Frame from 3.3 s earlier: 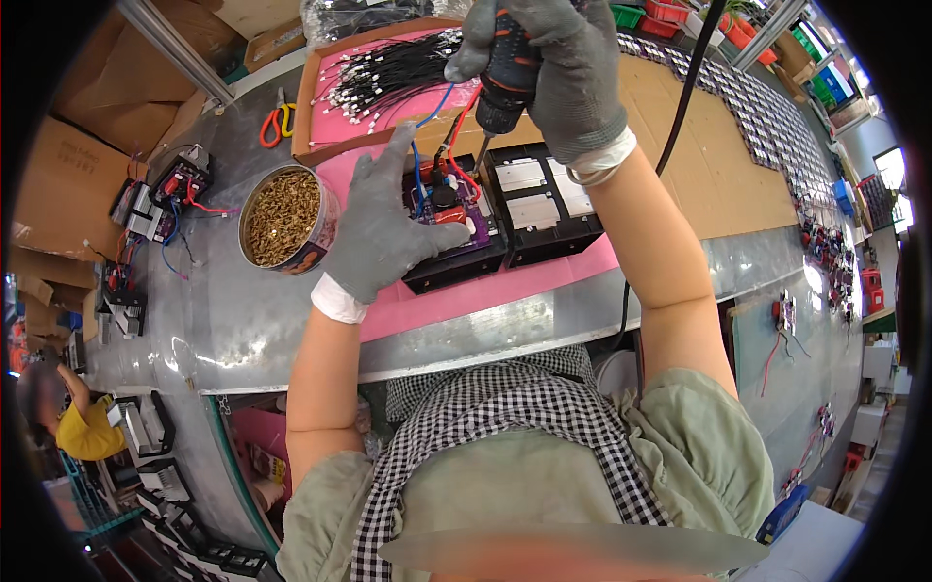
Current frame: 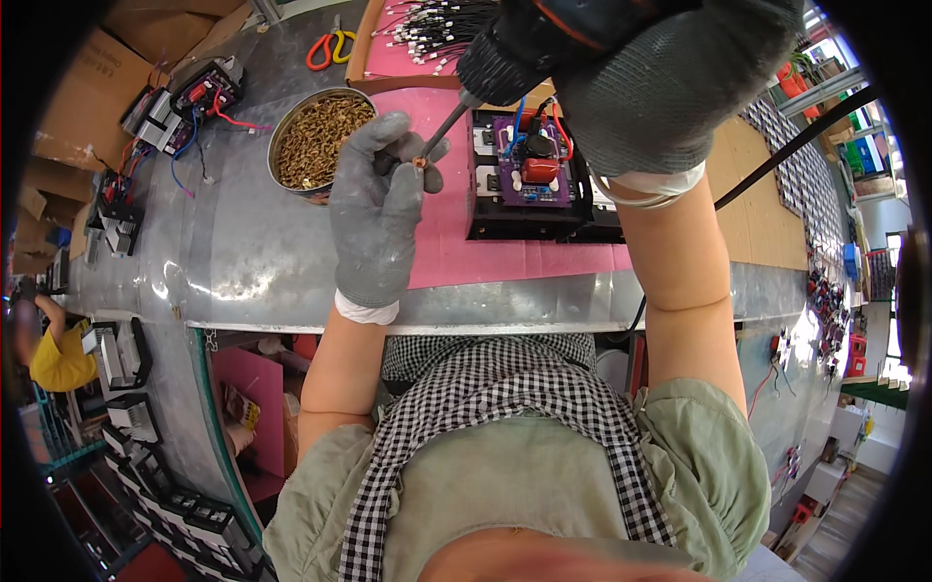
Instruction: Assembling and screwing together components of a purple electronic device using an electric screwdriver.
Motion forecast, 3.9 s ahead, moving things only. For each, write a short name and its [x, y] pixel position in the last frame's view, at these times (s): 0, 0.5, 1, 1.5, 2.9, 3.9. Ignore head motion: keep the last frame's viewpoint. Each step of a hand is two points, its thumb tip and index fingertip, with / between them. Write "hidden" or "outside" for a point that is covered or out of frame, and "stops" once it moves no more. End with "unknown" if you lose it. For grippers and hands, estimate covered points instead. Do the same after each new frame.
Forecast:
orange and black electric screwdriver: hidden [546, 39] [549, 34] [528, 42] [683, 103] [644, 95]
small brass screw: [419, 163] [430, 158] [491, 134] [494, 130] hidden hidden
left hand: [420, 167]/[404, 122] [433, 160]/[405, 115] [534, 228]/[552, 215] [537, 230]/[549, 212] [523, 232]/[502, 106] [536, 237]/[518, 139]

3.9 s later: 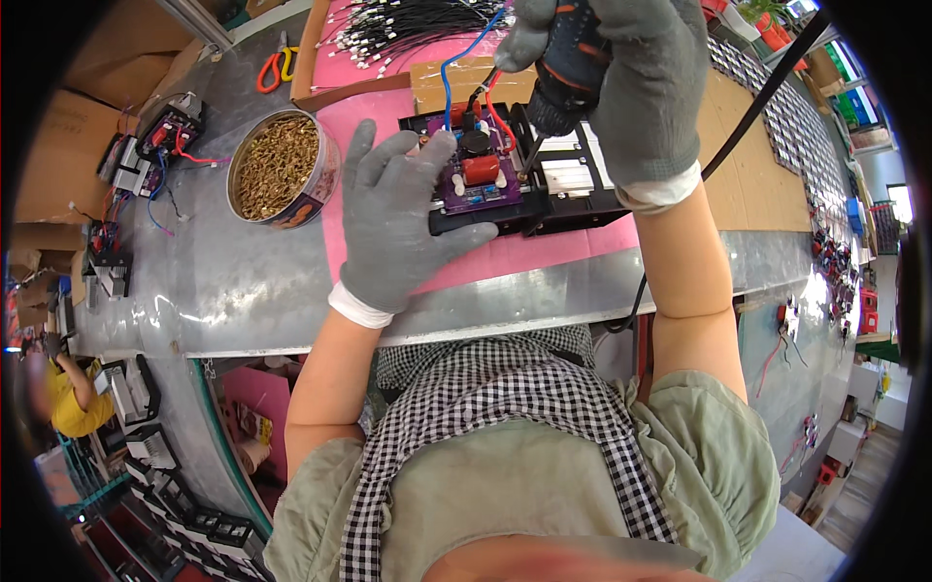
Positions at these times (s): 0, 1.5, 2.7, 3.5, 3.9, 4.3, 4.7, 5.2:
orange and black electric screwdriver: [572, 61] [612, 15] [776, 52] [630, 46] [522, 45] [437, 69] [427, 76] [437, 22]
thin black wire with white connector: hidden hidden hidden [331, 88] [340, 67] [361, 81] [377, 93] [400, 110]
small brass screw: hidden [428, 201] [614, 128] [420, 142] hidden hidden hidden [428, 146]
left hand: [495, 234]/[455, 134] [412, 237]/[362, 145] [473, 16]/[478, 14] [390, 164]/[413, 151] [392, 173]/[409, 159] [448, 234]/[444, 174] [443, 228]/[447, 187] [478, 240]/[396, 115]

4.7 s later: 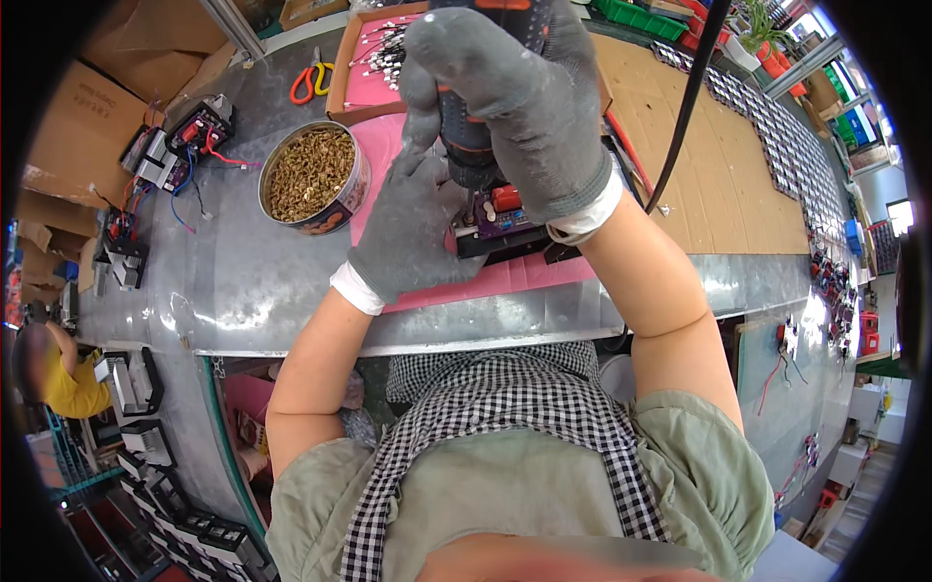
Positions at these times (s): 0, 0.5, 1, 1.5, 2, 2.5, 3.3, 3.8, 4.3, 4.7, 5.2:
orange and black electric screwdriver: [473, 102] [476, 55] [478, 63] [479, 68] [593, 59] [572, 69] [665, 88] [638, 23] outside stops
black housing with purple circuit board: [499, 212] [496, 194] [492, 192] [490, 192] [494, 186] [495, 184] [497, 181] [265, 266] [164, 202] [154, 223] [142, 258]
purple circuit board with wires: [786, 336] [786, 336] [786, 336] [786, 336] [786, 336] [786, 336] [786, 336] [786, 336] [786, 336] [785, 327] [854, 311]
thin black wire with white connector: [263, 162] [201, 222] stops
left hand: [466, 245]/[471, 207] [499, 256]/[426, 138] stops
right hand: [380, 32]/outside outside outside outside outside outside [676, 46]/[591, 48] [696, 39]/outside [689, 269]/[694, 245] [771, 330]/[806, 319] [835, 330]/[873, 266]

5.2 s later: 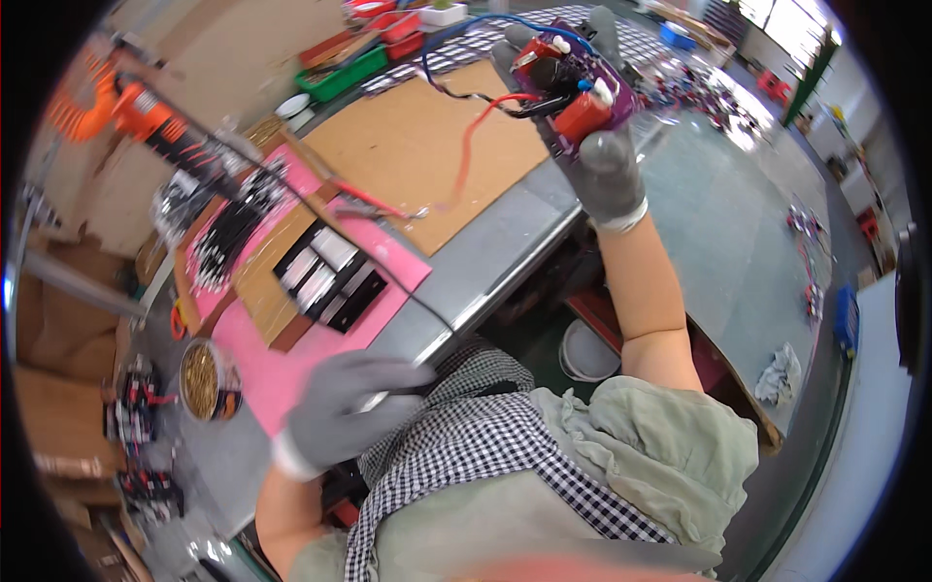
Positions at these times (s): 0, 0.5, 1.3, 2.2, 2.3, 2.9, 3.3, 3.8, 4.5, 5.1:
orange and black electric screwdriver: [167, 134] [167, 134] [167, 134] [167, 134] [167, 134] [167, 134] [231, 141] [240, 95] [108, 346] [116, 363]
black housing with silver plates: [329, 276] [329, 276] [329, 276] [318, 288] [310, 294] [288, 329] stops
purple circuit board with wires: [568, 90] [248, 344] [197, 355] [191, 376] [191, 375] [243, 307] [256, 312] [247, 330] stops
left hand: [401, 408]/[401, 358] [302, 359]/[171, 320] [260, 361]/[250, 320] [206, 369]/[177, 344] [206, 368]/[176, 342] [278, 323]/[248, 268] [296, 324]/[264, 277] [222, 335]/[200, 310] [222, 394]/[216, 384] [221, 381]/[214, 378]
right hand: [567, 133]/[572, 27] [274, 309]/[225, 270] [165, 340]/[145, 354] [353, 300]/[256, 264] [342, 308]/[249, 267] [314, 158]/[316, 117] [221, 114]/[265, 39] [289, 90]/[298, 72] [178, 232]/[177, 221] [130, 279]/[127, 277]

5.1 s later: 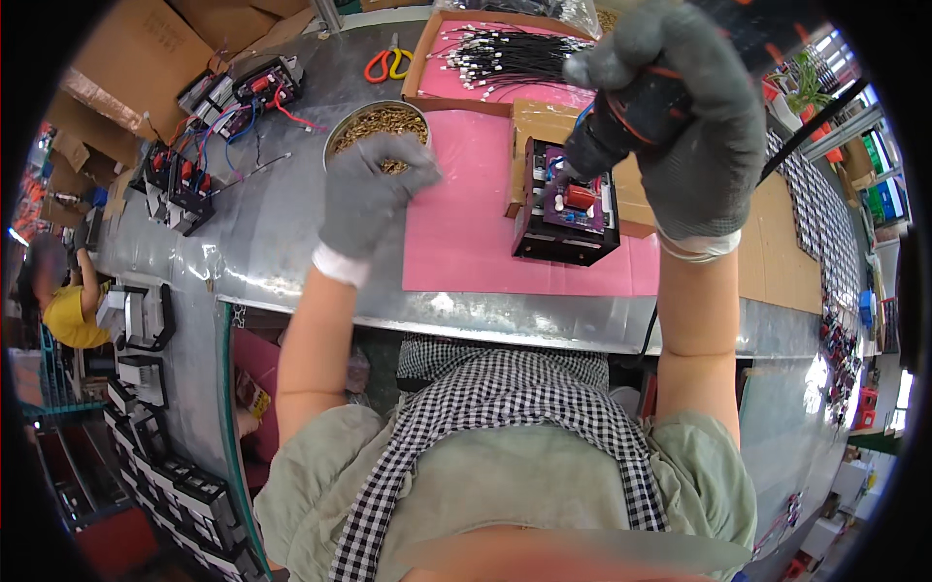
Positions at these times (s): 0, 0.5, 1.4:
orange and black electric screwdriver: [655, 102] [672, 109] [703, 111]
small brass screw: hidden [475, 201] [646, 168]
left hand: [428, 174]/[422, 162] [477, 216]/[463, 196] [577, 224]/[570, 104]
right hand: [686, 53]/[637, 20] [750, 6]/outside [707, 35]/[710, 27]

